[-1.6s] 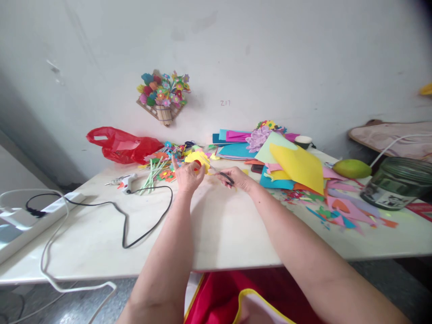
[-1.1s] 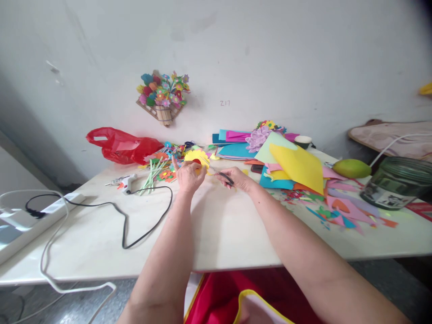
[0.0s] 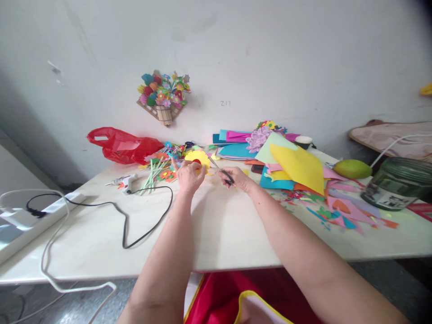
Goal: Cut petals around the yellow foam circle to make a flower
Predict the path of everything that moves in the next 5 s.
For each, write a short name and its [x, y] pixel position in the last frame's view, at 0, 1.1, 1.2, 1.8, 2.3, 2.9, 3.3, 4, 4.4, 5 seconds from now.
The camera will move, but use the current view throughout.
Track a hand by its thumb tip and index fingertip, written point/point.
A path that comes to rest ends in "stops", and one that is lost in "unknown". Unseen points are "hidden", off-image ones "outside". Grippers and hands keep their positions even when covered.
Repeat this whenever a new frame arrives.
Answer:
yellow foam flower with red center: [196, 162] [213, 171] [214, 171] [212, 170] [212, 170] [215, 168] [212, 165] [210, 161] [206, 160] [190, 157]
black-handled scissors: [221, 171] [232, 160] [234, 160] [234, 159] [236, 159] [236, 157] [234, 157] [227, 160] [228, 160] [220, 171]
left hand: [204, 166]/[203, 170] [193, 162]/[192, 167] [202, 164]/[200, 170] [203, 166]/[198, 173] [204, 167]/[198, 172] [202, 164]/[204, 171] [210, 171]/[211, 170] [207, 167]/[201, 168] [203, 166]/[197, 169] [193, 166]/[191, 165]
right hand: [217, 174]/[220, 179] [224, 165]/[227, 159] [225, 164]/[228, 159] [225, 164]/[230, 160] [228, 160]/[230, 158] [227, 162]/[231, 158] [225, 162]/[228, 158] [220, 170]/[222, 161] [220, 169]/[222, 162] [217, 171]/[219, 178]

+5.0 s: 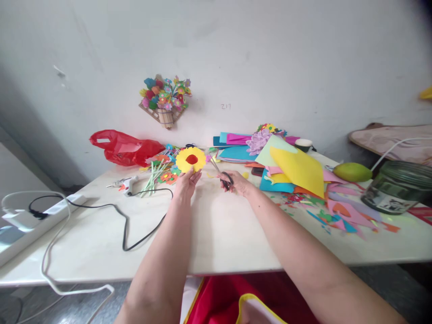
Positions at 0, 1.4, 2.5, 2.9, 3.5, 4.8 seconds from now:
yellow foam flower with red center: [191, 159] [198, 165] [197, 166] [194, 166] [195, 169] [198, 171]
black-handled scissors: [221, 174] [222, 175] [220, 177] [222, 178] [225, 179] [225, 186]
right hand: [218, 174]/[219, 181] [215, 176]/[219, 182] [214, 179]/[219, 185] [219, 180]/[221, 186] [223, 184]/[225, 189] [224, 193]/[226, 195]

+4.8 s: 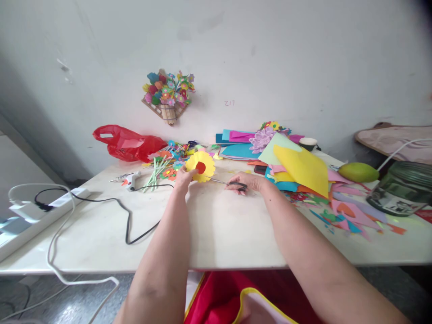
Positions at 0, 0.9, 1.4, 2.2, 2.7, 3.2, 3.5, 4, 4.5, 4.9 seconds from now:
yellow foam flower with red center: [200, 167] [205, 167] [205, 167] [205, 167] [204, 166] [203, 165] [202, 165] [203, 165] [200, 162] [194, 162]
right hand: [226, 190]/[228, 192] [222, 191]/[221, 192] [221, 191]/[220, 191] [221, 192]/[219, 192] [221, 189]/[219, 190] [222, 188]/[218, 188] [222, 187]/[218, 186] [222, 188]/[218, 189] [223, 192]/[220, 191] [227, 181]/[229, 185]

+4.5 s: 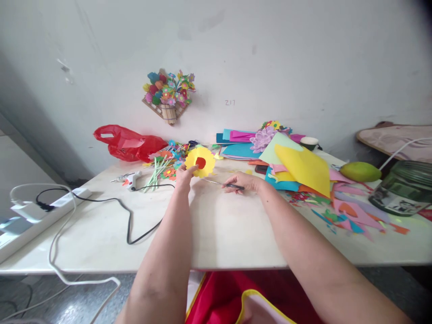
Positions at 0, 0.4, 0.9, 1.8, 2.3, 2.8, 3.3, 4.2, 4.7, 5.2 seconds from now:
yellow foam flower with red center: [200, 162] [195, 161] [200, 160] [210, 169] [205, 169] [203, 167] stops
black-handled scissors: [225, 184] [230, 175] [225, 170] [229, 162] [234, 178] [231, 167] [226, 171] stops
left hand: [198, 166]/[194, 164] [194, 165]/[189, 165] [201, 165]/[198, 163] [209, 166]/[202, 168] [203, 169]/[199, 168] [198, 166]/[193, 165] stops
right hand: [224, 192]/[221, 190] [228, 181]/[230, 184] [220, 174]/[222, 174] [220, 167]/[224, 162] [231, 178]/[235, 177] [225, 168]/[228, 173] [218, 171]/[221, 176] stops

